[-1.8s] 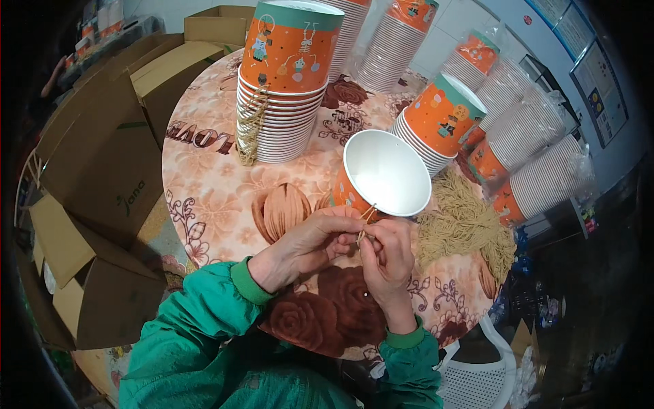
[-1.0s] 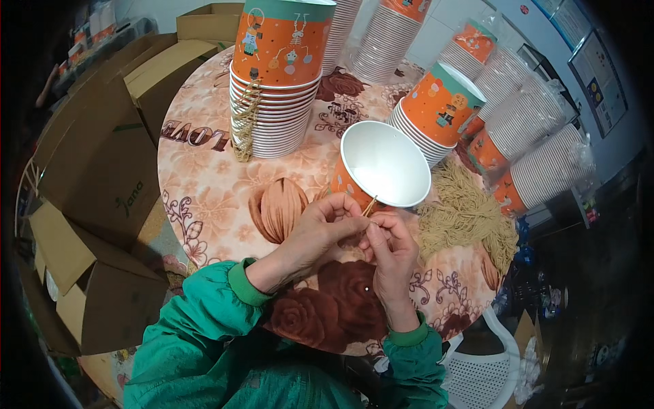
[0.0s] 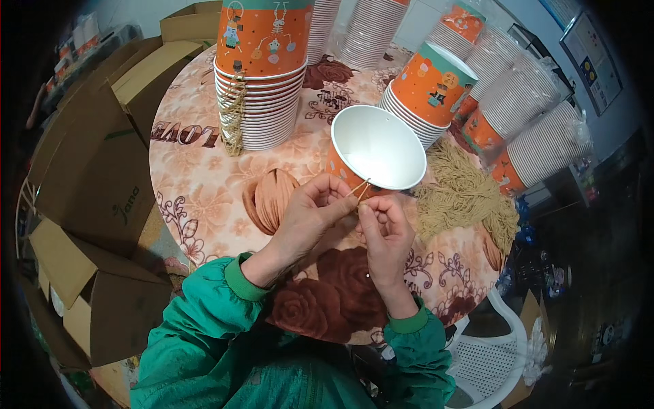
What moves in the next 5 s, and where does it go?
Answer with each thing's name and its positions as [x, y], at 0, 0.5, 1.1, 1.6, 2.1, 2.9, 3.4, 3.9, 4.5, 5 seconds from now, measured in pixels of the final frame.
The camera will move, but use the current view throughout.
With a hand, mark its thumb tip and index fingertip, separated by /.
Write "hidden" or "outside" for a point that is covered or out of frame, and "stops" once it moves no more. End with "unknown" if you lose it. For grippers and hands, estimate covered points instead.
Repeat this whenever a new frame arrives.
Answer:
piece of tan twine: [361, 194] [357, 201] [359, 189] [347, 190] [345, 194] [362, 199] [358, 203] stops
left hand: [354, 197]/[352, 194] [352, 203]/[348, 195] [345, 206]/[346, 197] [349, 203]/[348, 195] [346, 203]/[344, 194] [352, 216]/[353, 207] [351, 206]/[346, 193] [348, 201]/[348, 188] [348, 202]/[349, 189] [352, 204]/[353, 196]
right hand: [361, 209]/[363, 208] [359, 212]/[364, 210] [359, 203]/[361, 196] [357, 202]/[360, 195] [352, 201]/[356, 192] [366, 205]/[374, 186] [372, 203]/[376, 191] [364, 214]/[367, 207] stops

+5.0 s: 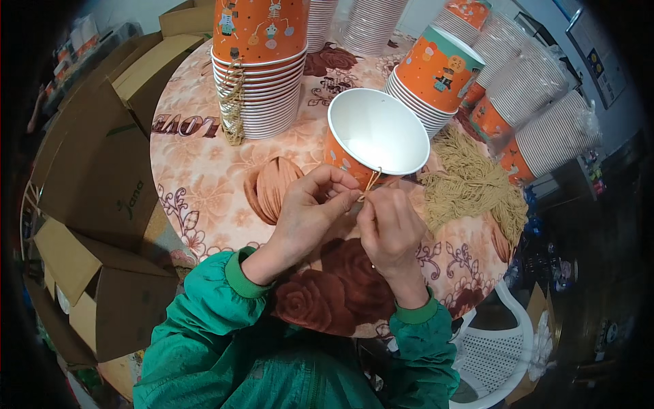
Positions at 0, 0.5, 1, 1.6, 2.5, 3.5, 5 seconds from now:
left hand: [355, 192]/[356, 184] [350, 187]/[353, 182] [351, 185]/[355, 184] [358, 198]/[359, 189] [354, 196]/[358, 194] [355, 203]/[356, 198] [362, 190]/[365, 188]
right hand: [368, 201]/[373, 190] [369, 199]/[367, 189] [366, 203]/[366, 192] [369, 201]/[371, 192] [365, 204]/[357, 207] [363, 208]/[363, 203] [366, 206]/[365, 199]

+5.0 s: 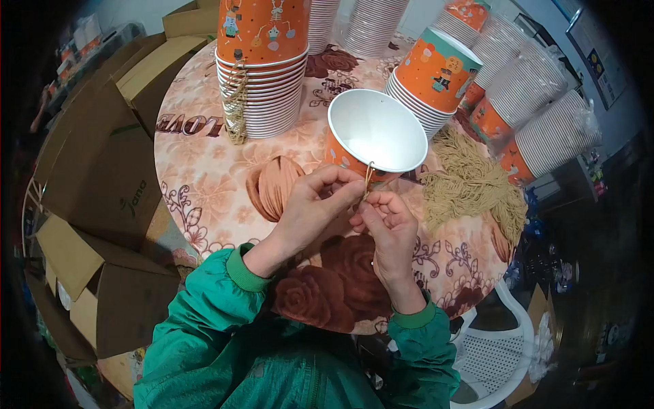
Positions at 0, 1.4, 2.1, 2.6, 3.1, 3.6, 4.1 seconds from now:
right hand: [365, 203]/[365, 196] [366, 201]/[369, 196] [362, 203]/[366, 192] [355, 206]/[363, 192] [361, 204]/[365, 195] [371, 195]/[359, 203] [365, 197]/[354, 210]

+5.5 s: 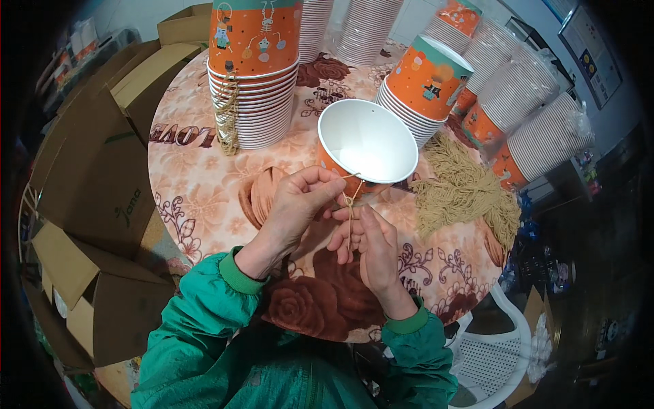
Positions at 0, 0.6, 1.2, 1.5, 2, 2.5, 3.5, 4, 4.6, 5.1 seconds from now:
left hand: [341, 182]/[343, 184] [342, 184]/[345, 184] [346, 186]/[355, 188] [354, 204]/[360, 203] [350, 196]/[353, 197] [350, 199]/[352, 198] [348, 196]/[350, 196] [347, 197]/[350, 197] [347, 191]/[350, 193] [349, 196]/[353, 198]
right hand: [367, 205]/[338, 215] [369, 196]/[344, 200] [370, 206]/[345, 212] [368, 211]/[347, 220] [368, 214]/[350, 224] [354, 223]/[336, 226] [348, 225]/[330, 226] [363, 214]/[337, 220] [355, 215]/[333, 221] [368, 201]/[345, 204]

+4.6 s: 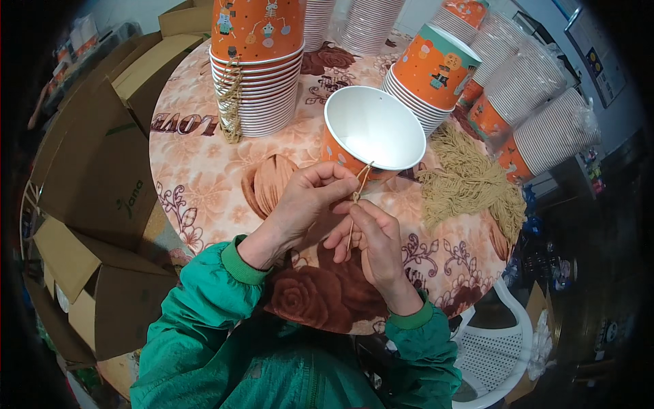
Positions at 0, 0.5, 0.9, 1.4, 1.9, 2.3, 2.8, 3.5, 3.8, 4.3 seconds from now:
left hand: [352, 179]/[355, 181] [354, 183]/[358, 186] [353, 184]/[356, 184] [349, 178]/[350, 178] [348, 176]/[351, 178] [347, 174]/[349, 178] [348, 177]/[352, 180] [348, 210]/[353, 208] [354, 206]/[355, 202] [361, 189]/[364, 191]
right hand: [360, 203]/[337, 209] [374, 189]/[349, 192] [370, 193]/[351, 201] [367, 198]/[344, 204] [353, 211]/[331, 220] [350, 217]/[331, 226] [348, 217]/[334, 226] [342, 217]/[334, 228] [339, 220]/[330, 228] [328, 238]/[328, 237]

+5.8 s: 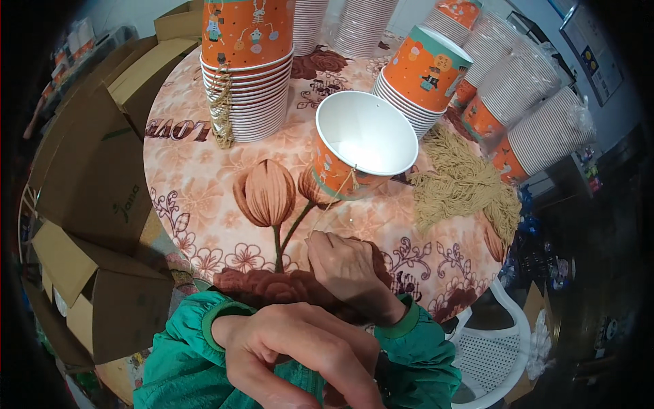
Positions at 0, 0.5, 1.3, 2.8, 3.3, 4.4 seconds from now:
piece of tan twine: [332, 201] [337, 195] [398, 162] [363, 138] [375, 135] [385, 149]
left hand: outside [375, 375]/[394, 372] [384, 197]/[383, 175] [335, 151]/[330, 137] [343, 166]/[338, 153] [374, 220]/[376, 202]
right hand: [315, 246]/[320, 246] [330, 235]/[328, 228] [425, 170]/[424, 161] [395, 181]/[391, 168] [393, 184]/[391, 169] [403, 186]/[407, 172]

